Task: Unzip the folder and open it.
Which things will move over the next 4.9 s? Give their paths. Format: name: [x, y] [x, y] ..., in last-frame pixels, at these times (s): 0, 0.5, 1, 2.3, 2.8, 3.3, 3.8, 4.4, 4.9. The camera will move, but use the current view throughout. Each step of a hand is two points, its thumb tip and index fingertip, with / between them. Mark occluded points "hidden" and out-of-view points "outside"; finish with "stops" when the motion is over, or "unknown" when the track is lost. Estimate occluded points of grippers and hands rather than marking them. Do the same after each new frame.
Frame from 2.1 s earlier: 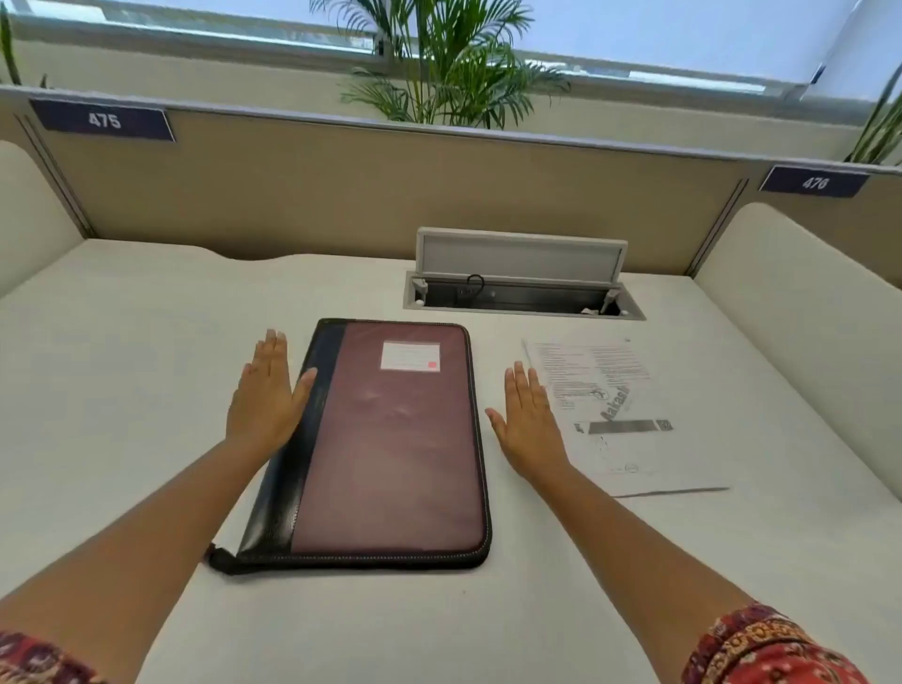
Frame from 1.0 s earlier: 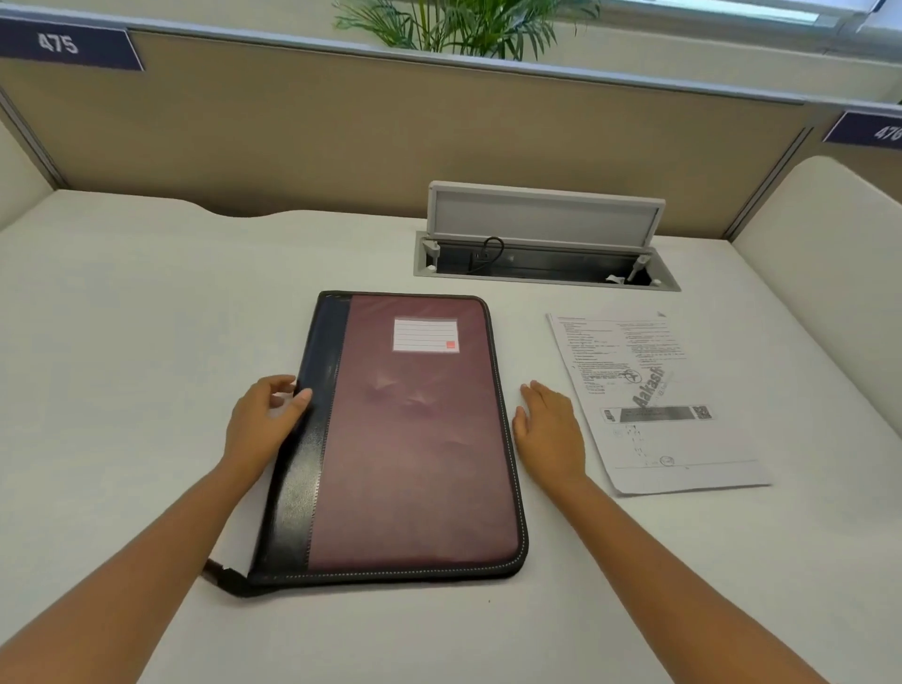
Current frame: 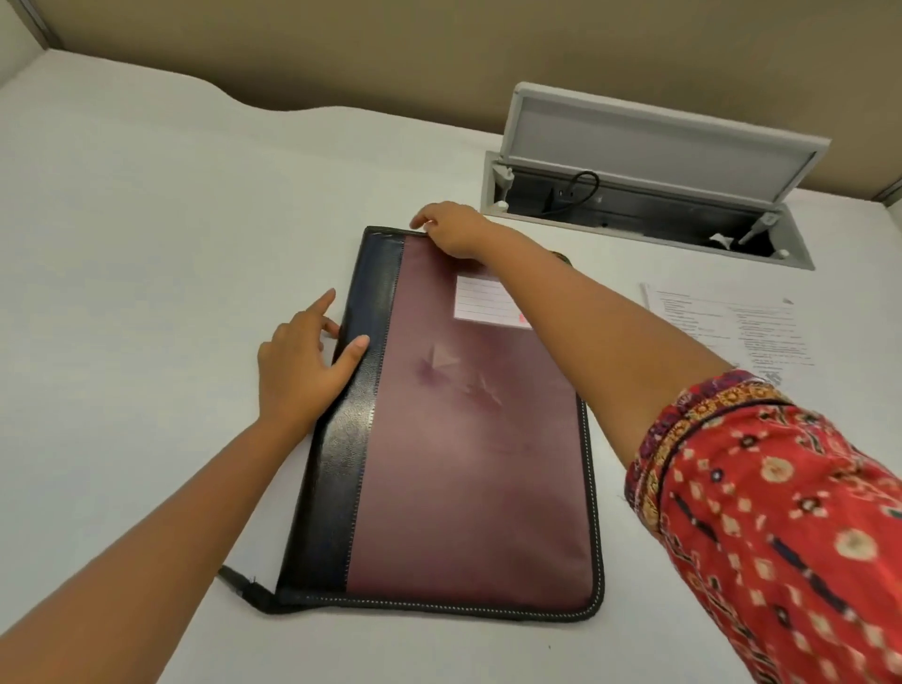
maroon and black zip folder with clear sleeves: [451, 416] [451, 416] [449, 419] [453, 419] [454, 418] [457, 423] [464, 438] [478, 424] [507, 417]
left hand: [364, 333]/[332, 287] [363, 337]/[357, 300] [361, 333]/[363, 301] [357, 334]/[363, 302] [352, 334]/[363, 303] [352, 332]/[365, 300] [411, 423]/[408, 384] [449, 598]/[478, 483] [481, 578]/[501, 465]
right hand: [435, 223]/[414, 225] [397, 216]/[362, 231] [414, 228]/[405, 232] [587, 273]/[581, 271] [601, 340]/[593, 334] [607, 433]/[600, 422] [595, 463]/[588, 445] [614, 459]/[607, 449] [644, 537]/[644, 542]

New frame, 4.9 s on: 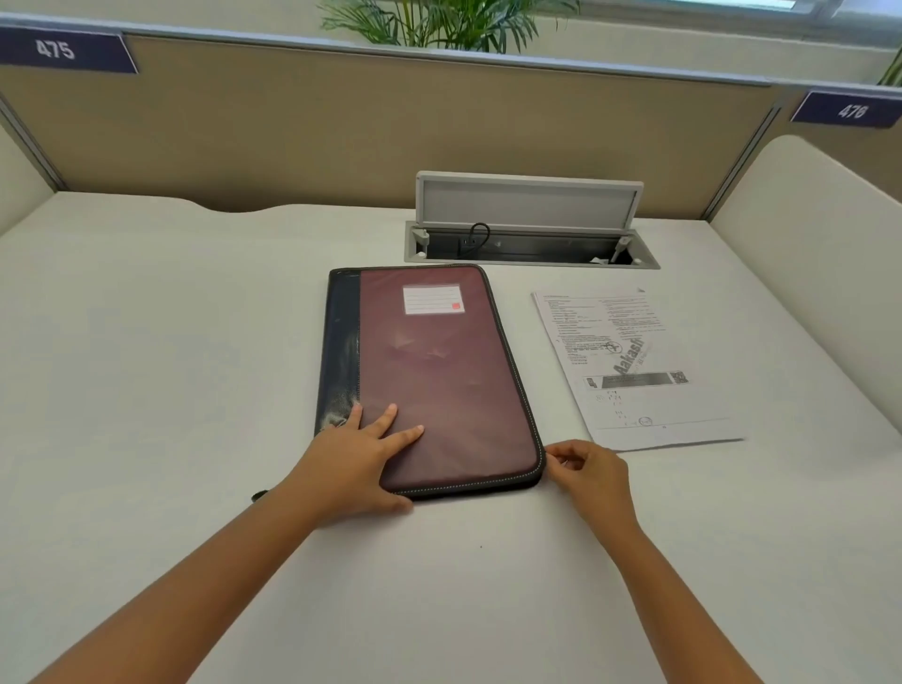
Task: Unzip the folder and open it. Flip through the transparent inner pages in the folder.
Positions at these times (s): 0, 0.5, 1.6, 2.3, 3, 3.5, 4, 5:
maroon and black zip folder with clear sleeves: [423, 378] [421, 380] [428, 366] [351, 379] [331, 377] stops
left hand: [420, 501]/[426, 418] [423, 500]/[428, 413] [428, 465]/[365, 380] [280, 466]/[282, 433] [239, 461]/[261, 512] [396, 404]/[384, 403] [461, 452]/[430, 386] [182, 427]/[180, 419]
right hand: [542, 455]/[542, 458] [498, 517]/[494, 516] [355, 537]/[352, 533] [460, 469]/[468, 436] [469, 466]/[471, 437] [496, 450]/[505, 412] [494, 449]/[509, 411] [490, 451]/[501, 416]

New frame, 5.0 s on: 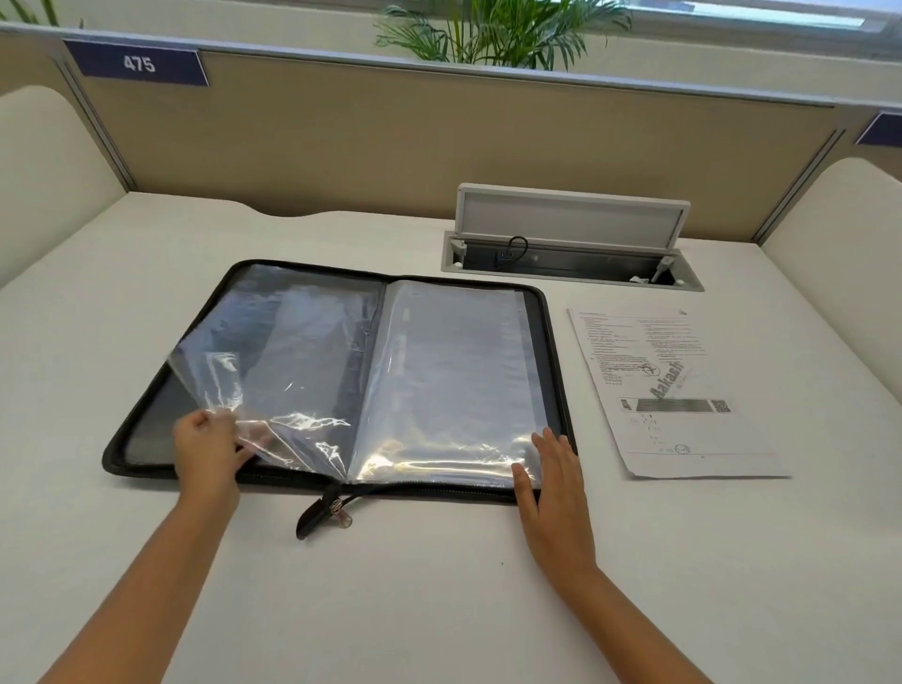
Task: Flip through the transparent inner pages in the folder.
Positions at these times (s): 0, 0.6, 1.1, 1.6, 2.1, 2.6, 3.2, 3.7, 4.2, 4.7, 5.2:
left hand: [223, 416]/[221, 409] [457, 415]/[434, 395] [492, 442]/[480, 398] [356, 361]/[376, 368] [203, 417]/[196, 403] [452, 424]/[419, 379] [441, 406]/[437, 384] [404, 385]/[420, 368] [247, 413]/[256, 402] [228, 428]/[188, 393] [464, 420]/[452, 376]
right hand: [517, 465]/[530, 431] [540, 460]/[547, 428] [542, 460]/[548, 430] [543, 461]/[547, 430] [540, 460]/[544, 430] [540, 463]/[544, 429] [541, 464]/[547, 430] [539, 464]/[545, 431] [546, 460]/[545, 428] [536, 465]/[540, 432] [593, 439]/[596, 407]

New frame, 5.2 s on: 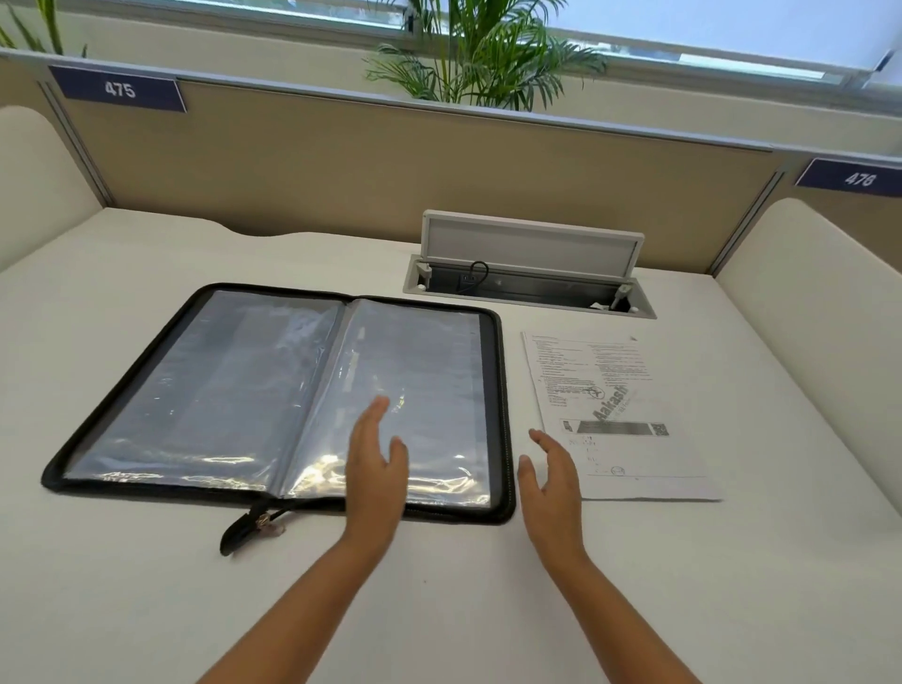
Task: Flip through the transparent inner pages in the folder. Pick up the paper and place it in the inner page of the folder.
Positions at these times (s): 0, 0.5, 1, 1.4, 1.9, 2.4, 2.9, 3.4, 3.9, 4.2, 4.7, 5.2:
maroon and black zip folder with clear sleeves: [313, 396] [313, 396] [313, 396] [313, 396] [313, 396] [313, 396] [313, 396] [313, 396] [313, 396] [313, 396] [319, 398] [349, 442]
stack of printed white papers: [612, 410] [612, 410] [614, 413] [618, 416] [623, 388] [641, 393] [675, 366] [662, 377] [653, 381] [639, 381] [605, 372] [570, 366]
left hand: [394, 436]/[386, 392] [537, 460]/[526, 434] [566, 480]/[556, 457] [567, 488]/[559, 463] [570, 439]/[543, 415] [574, 379]/[578, 371] [593, 364]/[600, 359] [590, 375]/[594, 372] [570, 421]/[561, 385] [456, 411]/[446, 380] [398, 427]/[390, 386] [428, 474]/[429, 431]
right hand: [523, 458]/[529, 427] [656, 449]/[688, 427] [678, 436]/[702, 456] [682, 430]/[687, 445] [713, 455]/[707, 433] [714, 473]/[701, 446] [755, 426]/[749, 405] [744, 424]/[741, 402] [741, 449]/[728, 434] [718, 459]/[697, 446] [633, 451]/[623, 430] [588, 445]/[583, 416]

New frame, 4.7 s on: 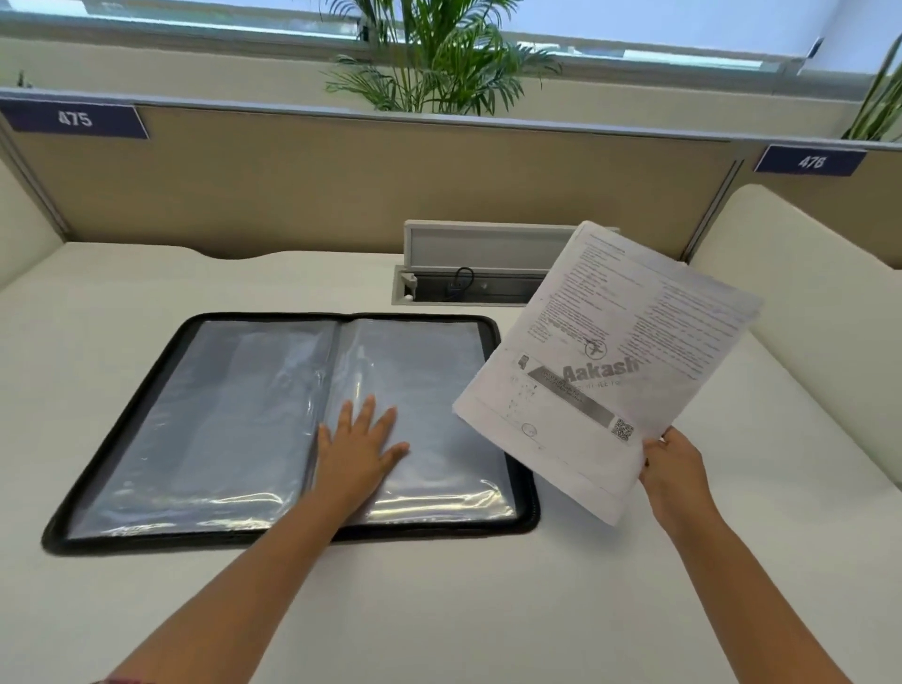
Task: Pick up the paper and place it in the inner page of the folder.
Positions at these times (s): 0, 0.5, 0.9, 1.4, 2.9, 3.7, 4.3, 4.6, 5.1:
maroon and black zip folder with clear sleeves: [320, 420] [356, 462] stops
stack of printed white papers: [603, 367] [566, 364] [578, 344] [577, 318] [477, 234] [478, 258] [461, 265] [438, 270] [433, 277]
left hand: [406, 442]/[392, 401] [442, 486]/[437, 443] [404, 415]/[412, 401] [425, 392]/[416, 358] [450, 372]/[459, 368] [447, 359]/[449, 352] [421, 347]/[422, 348] [429, 351]/[428, 350] [483, 357]/[475, 356]
right hand: [639, 441]/[627, 422] [595, 440]/[587, 412] [595, 428]/[592, 410] [585, 393]/[584, 369] [494, 298]/[492, 284] [530, 305]/[518, 294] [535, 272]/[516, 273] [508, 288]/[487, 283] [501, 294]/[482, 291]

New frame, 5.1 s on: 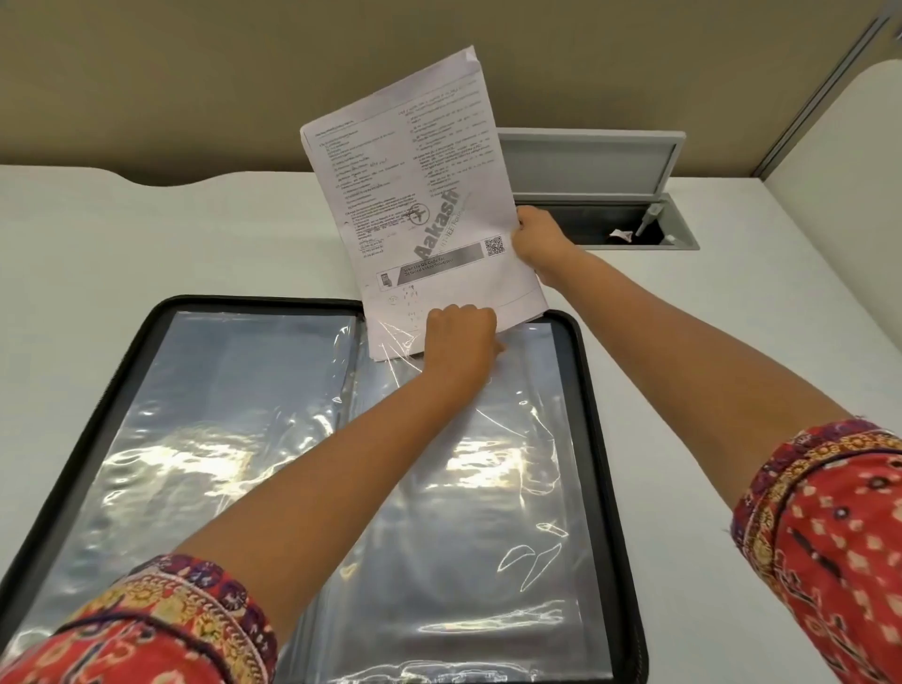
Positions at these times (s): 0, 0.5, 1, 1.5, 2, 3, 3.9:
stack of printed white papers: [427, 214] [425, 218] [441, 237] [462, 253] [461, 290] [461, 293] [463, 312]
left hand: [495, 331]/[485, 328] [508, 317]/[513, 322] [527, 304]/[536, 308] [393, 275]/[377, 273] [380, 288]/[389, 290] [374, 354]/[359, 327] [382, 269]/[384, 280]
right hand: [522, 240]/[495, 234] [513, 240]/[496, 237] [524, 283]/[499, 263] [536, 301]/[518, 286] [533, 254]/[523, 244] [525, 276]/[509, 263] [525, 286]/[512, 259]

